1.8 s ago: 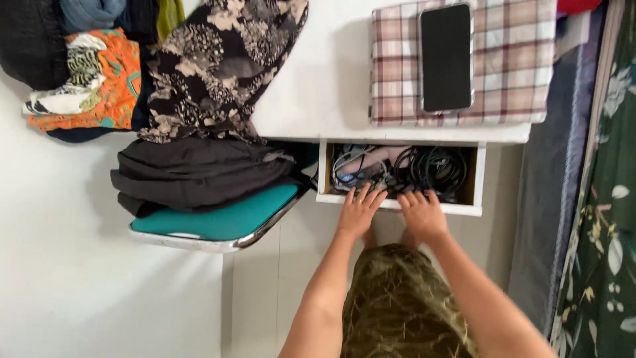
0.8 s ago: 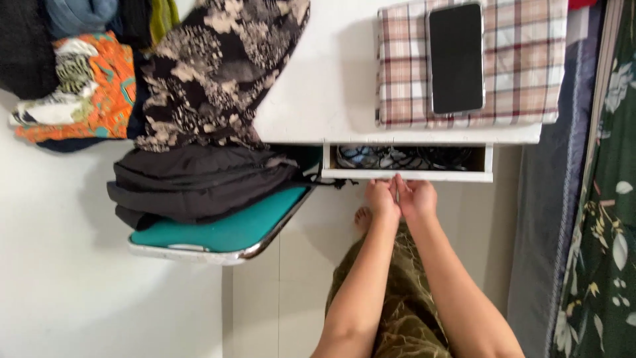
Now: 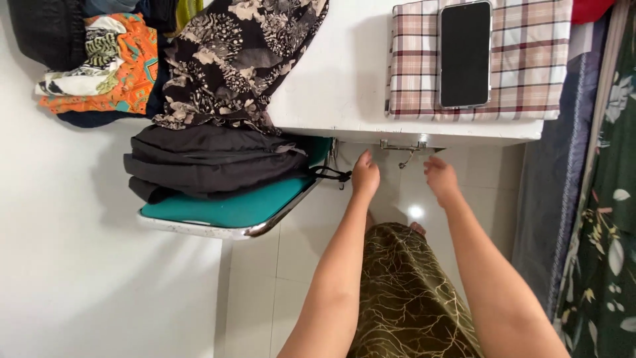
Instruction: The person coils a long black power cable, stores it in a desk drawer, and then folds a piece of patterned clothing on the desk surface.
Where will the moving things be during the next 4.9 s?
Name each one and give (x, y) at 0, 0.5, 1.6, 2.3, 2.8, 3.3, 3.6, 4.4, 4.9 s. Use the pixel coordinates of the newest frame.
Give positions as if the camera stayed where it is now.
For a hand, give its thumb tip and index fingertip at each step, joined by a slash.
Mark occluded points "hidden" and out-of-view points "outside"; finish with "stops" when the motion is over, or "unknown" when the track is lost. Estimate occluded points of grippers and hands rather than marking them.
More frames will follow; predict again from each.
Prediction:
black floral garment: (234, 62) (234, 62) (280, 37) (281, 17) (295, 27) (299, 50) (301, 60) outside (264, 6)
left hand: (373, 167)/(368, 151) (335, 166)/(322, 133) (329, 82)/(321, 75) (245, 19)/(240, 31) (257, 27)/(272, 52) (262, 47)/(263, 62) (247, 55)/(255, 74) (230, 13)/(218, 9) (230, 28)/(230, 61)
right hand: (437, 165)/(429, 158) (343, 164)/(337, 134) (318, 41)/(328, 26) outside (332, 32)/(354, 18) (353, 34)/(349, 18) (355, 28)/(373, 33) outside (298, 5)/(340, 1)

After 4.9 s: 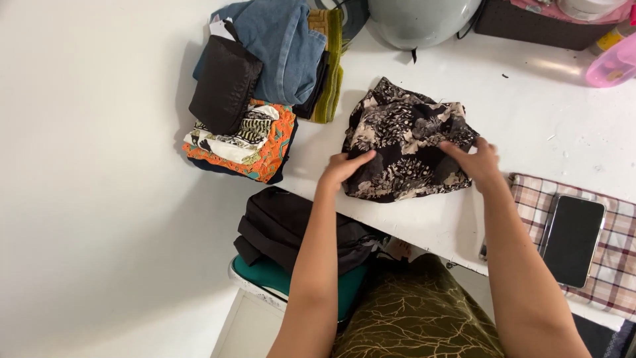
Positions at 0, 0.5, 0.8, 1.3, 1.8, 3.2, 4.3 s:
black floral garment: (409, 142) (406, 166) (406, 160) (401, 132) (398, 169) (401, 181) (575, 241)
left hand: (380, 157)/(355, 164) (373, 155)/(350, 154) (370, 151)/(338, 148) (380, 131)/(355, 133) (371, 169)/(345, 158) (387, 176)/(365, 176) (556, 217)/(515, 200)
right hand: (436, 148)/(466, 147) (429, 146)/(439, 153) (433, 151)/(454, 159) (416, 141)/(425, 136) (419, 155)/(428, 159) (412, 180)/(443, 178) (624, 262)/(623, 257)

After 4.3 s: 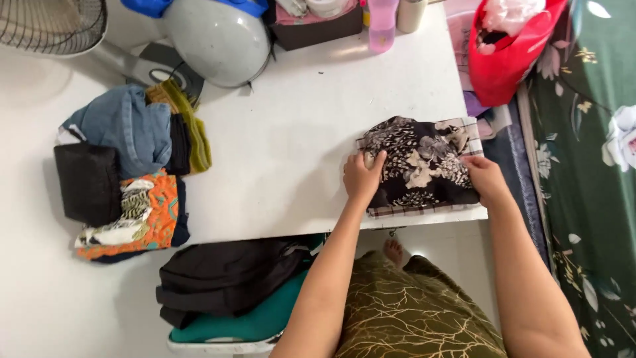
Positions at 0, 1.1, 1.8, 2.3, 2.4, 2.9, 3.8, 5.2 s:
black floral garment: (419, 164) (426, 170) (429, 165) (428, 164) (426, 164) (418, 170) (228, 204) (229, 202)
folded plaid cloth: (422, 208) (422, 208) (422, 208) (422, 208) (422, 208) (427, 214) (249, 240) hidden
left hand: (386, 154)/(365, 155) (413, 154)/(387, 149) (370, 143)/(371, 145) (405, 152)/(389, 136) (411, 155)/(395, 135) (400, 157)/(347, 151) (192, 196)/(179, 198) (44, 192)/(46, 188)
right hand: (461, 162)/(461, 158) (474, 127)/(472, 125) (482, 124)/(481, 125) (444, 144)/(458, 126) (444, 148)/(453, 132) (448, 154)/(479, 139) (258, 190)/(274, 173) (114, 192)/(128, 181)

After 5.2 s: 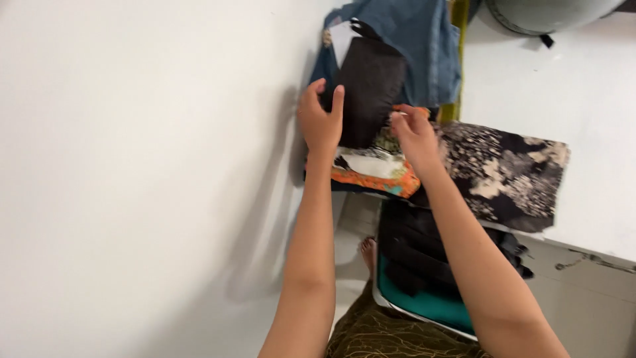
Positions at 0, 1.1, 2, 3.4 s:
black floral garment: (497, 177) (497, 177) (487, 176) (367, 108)
small black pouch: (366, 92) (376, 7) (371, 27) (371, 27)
left hand: (344, 90)/(332, 85) (368, 17)/outside (472, 165)/(427, 141) (345, 84)/(307, 80)
right hand: (397, 116)/(403, 109) (377, 17)/outside (512, 173)/(560, 187) (403, 93)/(433, 109)

